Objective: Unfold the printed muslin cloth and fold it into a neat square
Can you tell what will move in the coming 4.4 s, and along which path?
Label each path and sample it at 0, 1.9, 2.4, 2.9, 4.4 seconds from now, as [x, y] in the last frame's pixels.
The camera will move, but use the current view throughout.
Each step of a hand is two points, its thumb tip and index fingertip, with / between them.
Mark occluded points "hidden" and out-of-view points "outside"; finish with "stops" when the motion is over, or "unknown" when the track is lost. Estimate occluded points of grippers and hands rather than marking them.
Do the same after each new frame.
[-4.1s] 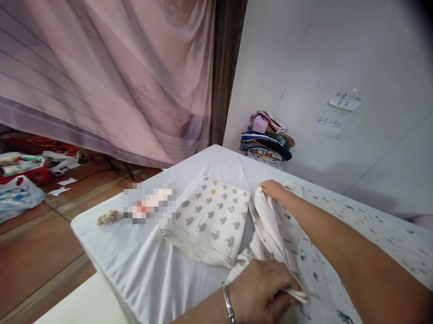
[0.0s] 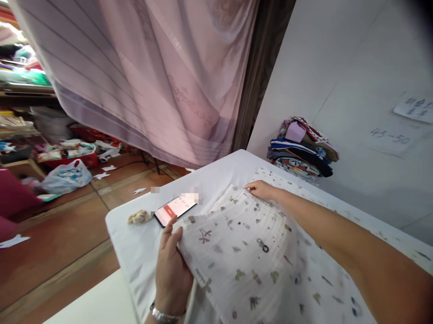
white printed muslin cloth: [271, 252] [324, 294] [326, 287] outside hidden
right hand: [252, 192]/[244, 191] [329, 284]/[327, 254] outside/[360, 293] outside/[414, 310] unknown

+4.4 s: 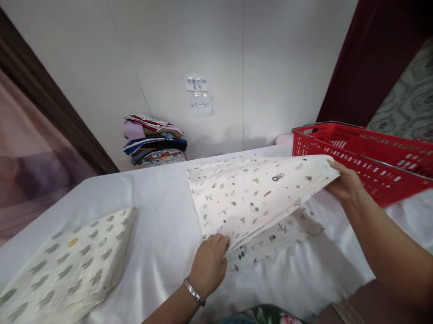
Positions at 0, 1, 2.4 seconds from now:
white printed muslin cloth: [250, 198] [239, 208] [241, 212]
left hand: [219, 260]/[230, 245] [197, 272]/[203, 270] [177, 275]/[189, 266]
right hand: [317, 166]/[313, 165] [309, 217]/[316, 220] [308, 219]/[314, 222]

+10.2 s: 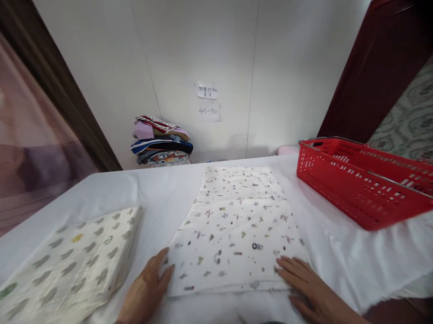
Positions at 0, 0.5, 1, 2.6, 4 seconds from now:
white printed muslin cloth: [238, 227] [237, 230] [245, 235] [244, 216] [238, 193]
left hand: [170, 263]/[168, 250] [163, 268]/[161, 258] [175, 289]/[179, 272] [186, 236]/[186, 243] [190, 217]/[193, 212]
right hand: [296, 296]/[279, 272] [308, 291]/[282, 274] [333, 281]/[321, 284] unknown

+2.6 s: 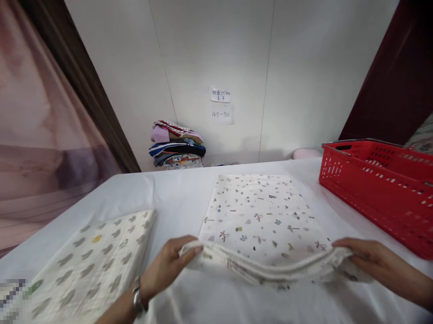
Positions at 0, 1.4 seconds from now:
white printed muslin cloth: [264, 229] [254, 201]
left hand: [200, 248]/[199, 256] [203, 225]/[207, 219]

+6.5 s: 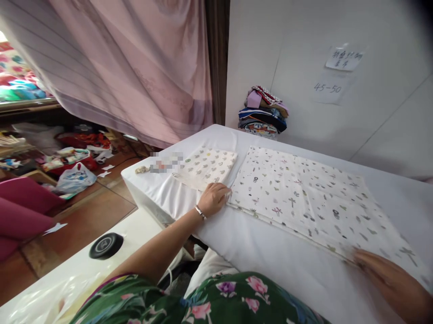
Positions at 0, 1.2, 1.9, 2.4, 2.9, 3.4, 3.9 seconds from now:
white printed muslin cloth: [308, 198] [294, 193] [297, 197] stops
left hand: [224, 196]/[232, 192] [228, 204]/[226, 208] [227, 205]/[227, 208] [225, 203]/[225, 205] [226, 201]/[226, 204] [228, 201]/[225, 204] [233, 201]/[228, 196]
right hand: [365, 267]/[354, 259] [233, 203]/[229, 202] [235, 202]/[230, 201] [236, 203]/[229, 201] [235, 202]/[232, 201] [236, 202]/[231, 201] [233, 205]/[231, 208]

